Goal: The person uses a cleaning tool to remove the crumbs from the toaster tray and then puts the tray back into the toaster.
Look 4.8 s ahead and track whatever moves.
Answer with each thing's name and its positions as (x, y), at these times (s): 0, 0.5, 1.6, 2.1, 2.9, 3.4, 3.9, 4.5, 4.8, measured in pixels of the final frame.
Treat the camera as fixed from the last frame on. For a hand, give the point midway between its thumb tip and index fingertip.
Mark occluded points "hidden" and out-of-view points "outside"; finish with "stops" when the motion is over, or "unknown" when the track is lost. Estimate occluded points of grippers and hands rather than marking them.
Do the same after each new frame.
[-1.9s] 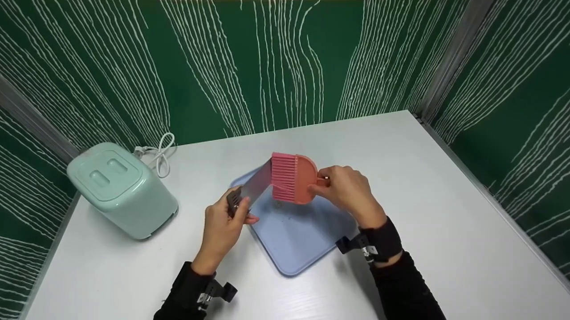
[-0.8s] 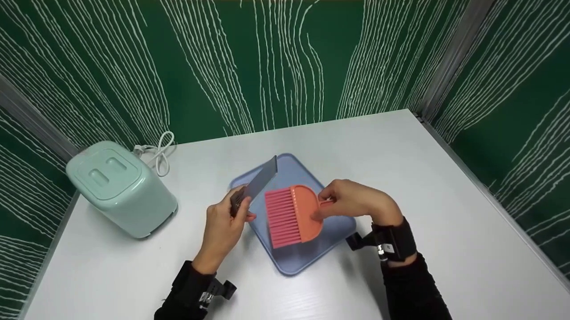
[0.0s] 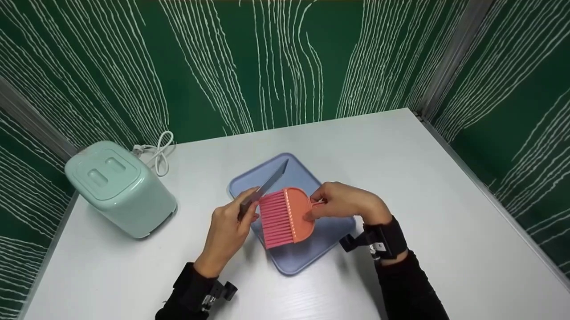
orange hand brush with pink bristles: (295, 215) (298, 208) (305, 198) (305, 195) (303, 193) (304, 196) stops
right hand: (323, 218) (330, 209) (334, 203) stops

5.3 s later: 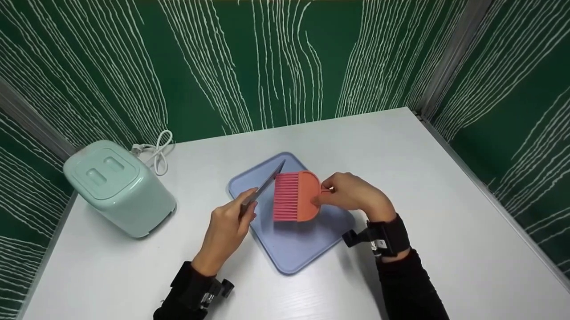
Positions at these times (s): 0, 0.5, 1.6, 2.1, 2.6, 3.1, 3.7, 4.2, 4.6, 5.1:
orange hand brush with pink bristles: (303, 196) (307, 196) (302, 167) (282, 173) (288, 172) (302, 165) (305, 169) (307, 162) (305, 162) (304, 167)
metal toaster crumb tray: (265, 185) (268, 186) (253, 188) (256, 202) (254, 197) (255, 189) stops
right hand: (334, 201) (337, 201) (331, 178) (306, 183) (317, 181) (331, 177) stops

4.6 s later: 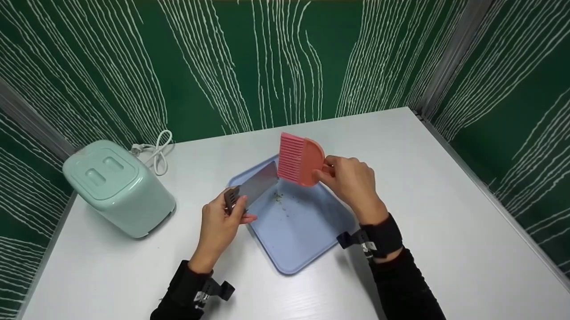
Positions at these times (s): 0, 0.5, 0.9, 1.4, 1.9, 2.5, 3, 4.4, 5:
orange hand brush with pink bristles: (305, 162) (304, 167) (305, 171) (304, 188) (304, 187) (304, 195) (305, 194) (306, 196) (307, 203)
right hand: (331, 173) (332, 177) (334, 180) (335, 193) (335, 194) (334, 200) (337, 199) (337, 201) (337, 206)

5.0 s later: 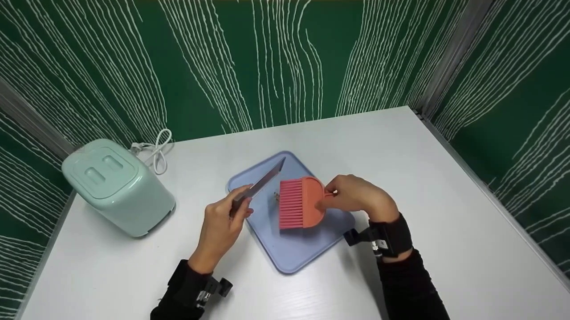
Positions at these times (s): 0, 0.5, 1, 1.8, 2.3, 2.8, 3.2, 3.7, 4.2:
orange hand brush with pink bristles: (307, 203) (313, 193) (321, 180) (334, 164) (344, 156) (355, 154) (358, 161) (358, 167) (358, 170)
left hand: (263, 192) (261, 190) (258, 190) (257, 190) (255, 191) stops
right hand: (337, 205) (343, 198) (348, 186) (359, 173) (367, 167) (377, 168) (380, 172) (380, 179) (380, 180)

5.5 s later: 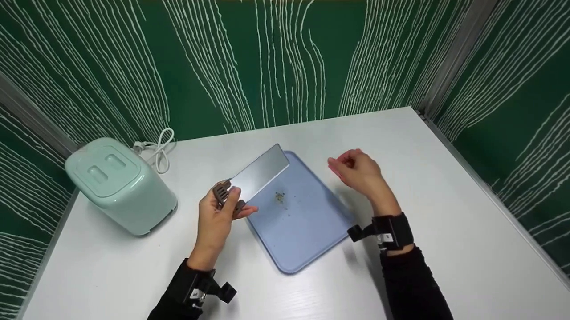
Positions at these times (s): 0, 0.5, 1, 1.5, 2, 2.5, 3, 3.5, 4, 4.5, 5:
metal toaster crumb tray: (256, 177) (259, 176) (268, 176) (271, 175) (273, 172) (265, 169) (248, 177) (231, 201) (202, 230) (183, 236) (179, 238)
left hand: (251, 188) (253, 189) (261, 189) (275, 196) (274, 195) (251, 178) (220, 167) (146, 164) (145, 179) stops
right hand: (344, 161) (293, 182) (268, 196) (265, 197) (269, 195) (272, 194) (269, 200) (254, 218) (226, 241) (208, 246) (202, 244)

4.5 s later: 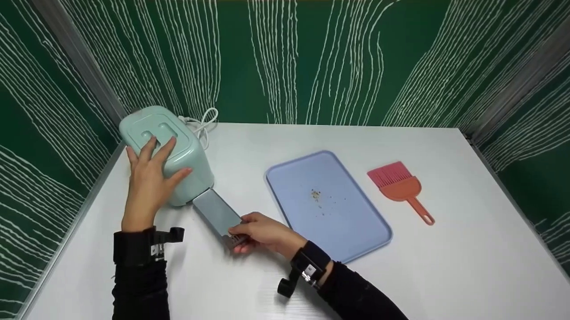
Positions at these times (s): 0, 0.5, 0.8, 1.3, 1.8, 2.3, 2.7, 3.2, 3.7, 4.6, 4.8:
metal toaster crumb tray: (220, 216) (214, 217) (212, 213) (207, 209) (203, 205) (203, 203) (203, 203) (202, 202) (201, 200) stops
right hand: (242, 230) (235, 227) (230, 224) (225, 220) (223, 216) (222, 216) (219, 218) (218, 214) (216, 211) (214, 204) (215, 203)

